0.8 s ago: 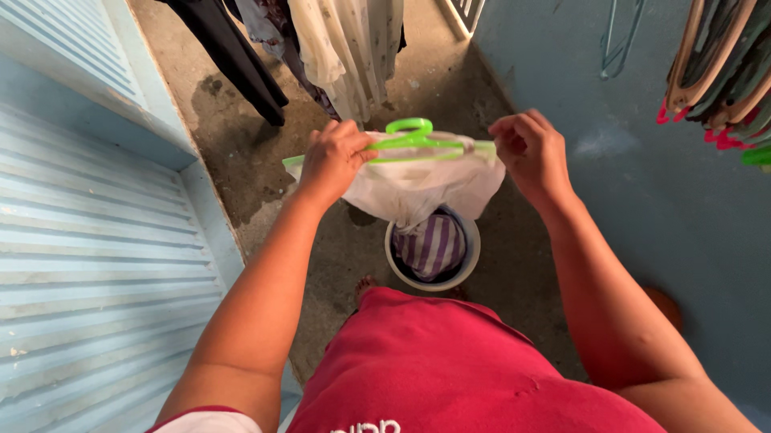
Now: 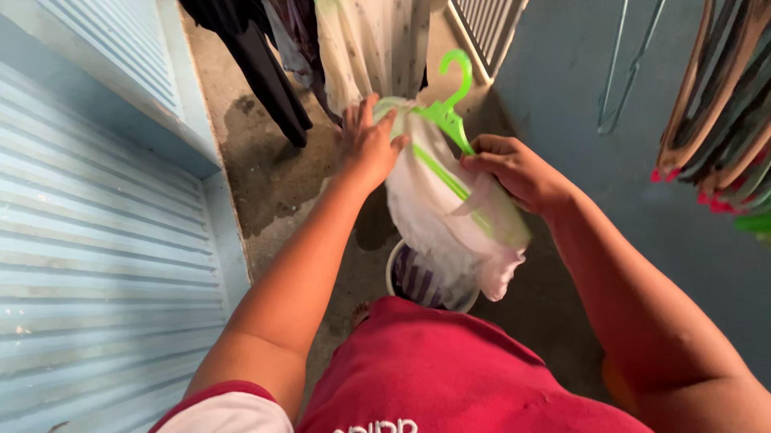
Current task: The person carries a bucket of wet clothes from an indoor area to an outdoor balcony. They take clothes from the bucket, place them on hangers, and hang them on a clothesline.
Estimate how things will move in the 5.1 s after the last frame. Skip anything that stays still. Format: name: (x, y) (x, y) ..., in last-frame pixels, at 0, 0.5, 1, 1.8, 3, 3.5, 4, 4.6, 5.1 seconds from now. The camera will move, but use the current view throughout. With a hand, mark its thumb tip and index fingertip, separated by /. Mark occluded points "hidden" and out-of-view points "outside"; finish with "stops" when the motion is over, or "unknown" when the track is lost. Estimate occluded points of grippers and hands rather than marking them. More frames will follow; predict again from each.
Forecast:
green plastic hanger: (451, 144) (430, 17) outside outside outside outside outside outside hidden
white garment: (446, 223) (417, 153) (343, 35) (358, 13) outside outside (406, 17) (406, 68) (405, 127)
left hand: (405, 141)/(391, 114) (422, 40)/(417, 26) outside outside outside (361, 6)/outside (368, 60)/(352, 36) (390, 117)/(389, 103) (422, 225)/(416, 210)
right hand: (466, 160)/(465, 166) outside/(426, 17) outside outside outside outside outside (398, 145)/(400, 127) (407, 169)/(402, 158)

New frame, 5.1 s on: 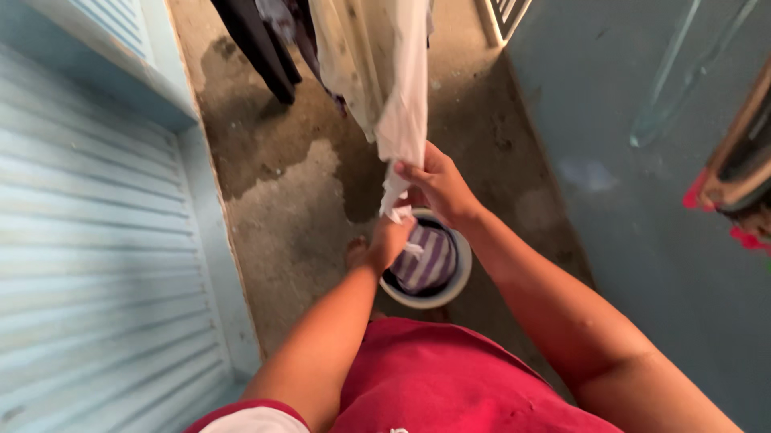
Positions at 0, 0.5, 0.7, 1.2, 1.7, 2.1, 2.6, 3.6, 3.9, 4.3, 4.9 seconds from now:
white garment: (405, 108) (432, 208) (450, 209) (408, 307) (431, 321) (431, 315) (400, 228) hidden hidden (433, 123) (433, 123)
purple and white striped towel: (425, 259) (425, 259) (425, 259) (425, 259) (425, 259) (425, 259) (425, 259) (425, 259) (422, 261) (420, 254) (446, 251)
left hand: (415, 218)/(410, 199) (438, 285)/(437, 270) (443, 314)/(442, 294) (374, 347)/(365, 340) (313, 351)/(313, 357) (351, 344)/(348, 329) (387, 282)/(377, 261) (387, 227)/(390, 228) (387, 243)/(388, 244) (400, 265)/(387, 235) (432, 272)/(416, 224)
right hand: (404, 167)/(399, 151) (457, 271)/(456, 269) (448, 286)/(440, 283) (482, 313)/(465, 310) (530, 324)/(533, 319) (509, 330)/(510, 319) (480, 324)/(474, 315) (433, 258)/(424, 236) (412, 264)/(417, 232) (426, 256)/(423, 247) (477, 248)/(480, 245)

